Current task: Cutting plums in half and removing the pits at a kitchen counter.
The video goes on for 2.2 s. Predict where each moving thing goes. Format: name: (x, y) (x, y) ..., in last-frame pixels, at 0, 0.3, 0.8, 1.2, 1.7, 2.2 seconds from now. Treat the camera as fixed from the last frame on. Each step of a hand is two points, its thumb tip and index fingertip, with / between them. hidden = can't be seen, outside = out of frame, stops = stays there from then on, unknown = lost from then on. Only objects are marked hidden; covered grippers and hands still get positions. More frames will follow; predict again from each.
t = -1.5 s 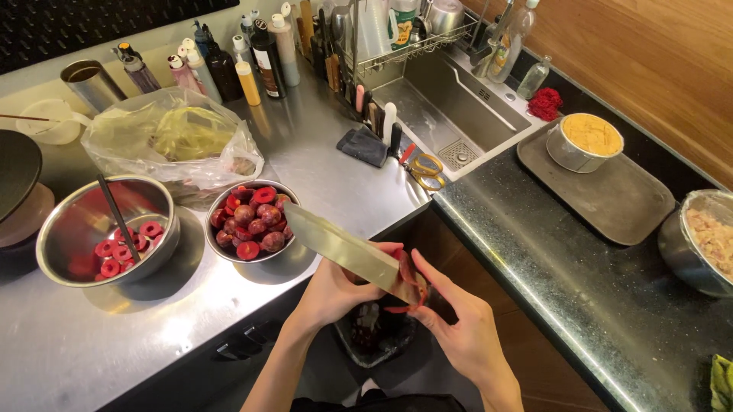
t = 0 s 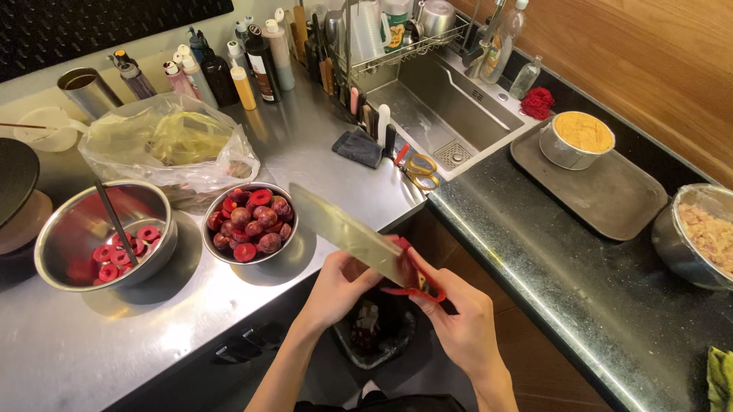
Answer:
large kitchen knife: (366, 247) (356, 259) (360, 256) (363, 253) (363, 258) (358, 254)
partly peeled red plum: (403, 263) (399, 272) (403, 277) (404, 279) (412, 270) (406, 267)
left hand: (385, 269)/(391, 235) (386, 284)/(395, 239) (391, 289)/(393, 246) (389, 295)/(396, 262) (395, 271)/(411, 241) (387, 287)/(396, 240)
right hand: (408, 296)/(416, 250) (404, 308)/(407, 256) (410, 309)/(411, 263) (418, 306)/(415, 267) (421, 309)/(422, 258) (411, 307)/(417, 257)

